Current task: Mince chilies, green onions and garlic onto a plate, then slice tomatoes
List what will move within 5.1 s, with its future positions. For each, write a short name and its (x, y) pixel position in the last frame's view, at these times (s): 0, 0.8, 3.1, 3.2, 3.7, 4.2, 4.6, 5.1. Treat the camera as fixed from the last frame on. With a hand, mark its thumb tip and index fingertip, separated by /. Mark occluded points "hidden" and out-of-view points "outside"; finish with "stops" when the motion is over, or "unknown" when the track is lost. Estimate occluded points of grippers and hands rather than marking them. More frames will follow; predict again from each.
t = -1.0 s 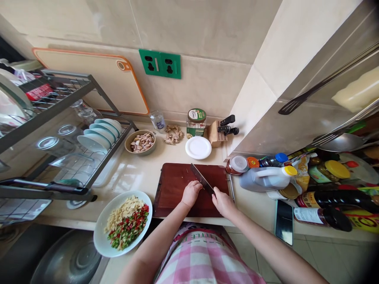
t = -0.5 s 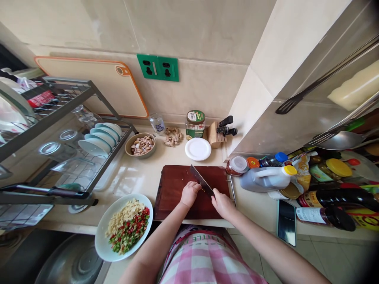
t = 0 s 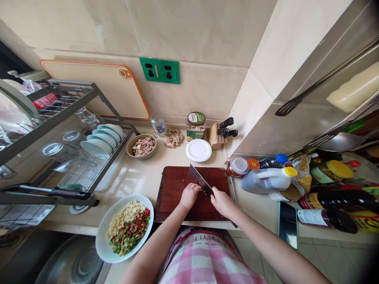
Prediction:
steel cleaver with black handle: (202, 181) (201, 181) hidden (216, 187) (211, 194) (215, 200) stops
small piece of ginger: hidden hidden hidden (180, 162) (183, 183) hidden hidden hidden
left hand: (200, 189)/(202, 190) (198, 189)/(201, 190) (180, 153)/(182, 153) (182, 163)/(182, 162) (186, 185)/(185, 182) (208, 186)/(210, 187) (187, 184)/(185, 181) (197, 192)/(196, 189)

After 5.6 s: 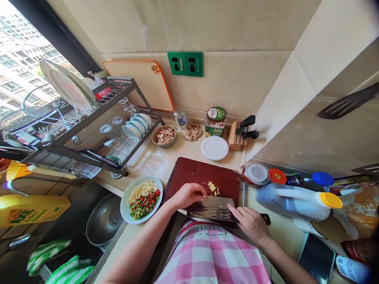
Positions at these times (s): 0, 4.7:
steel cleaver with black handle: (219, 210) outside
right hand: (239, 215)/(228, 206) outside

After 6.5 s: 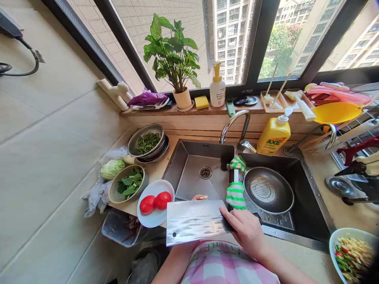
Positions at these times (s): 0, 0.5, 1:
steel cleaver with black handle: (203, 221) (217, 189) (209, 205)
right hand: (231, 220)/(221, 208) (236, 205)/(228, 195) (232, 209)/(223, 199)

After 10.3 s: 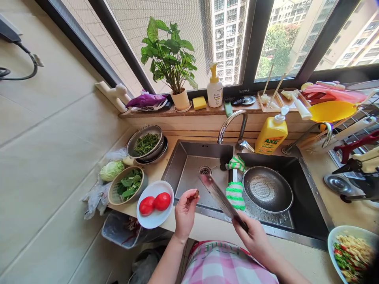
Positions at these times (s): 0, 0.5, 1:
steel cleaver with black handle: (220, 198) (208, 214) (221, 190)
small piece of ginger: (196, 194) (198, 198) (200, 202)
right hand: (233, 221)/(231, 224) (235, 224)/(224, 210) (236, 207)/(230, 199)

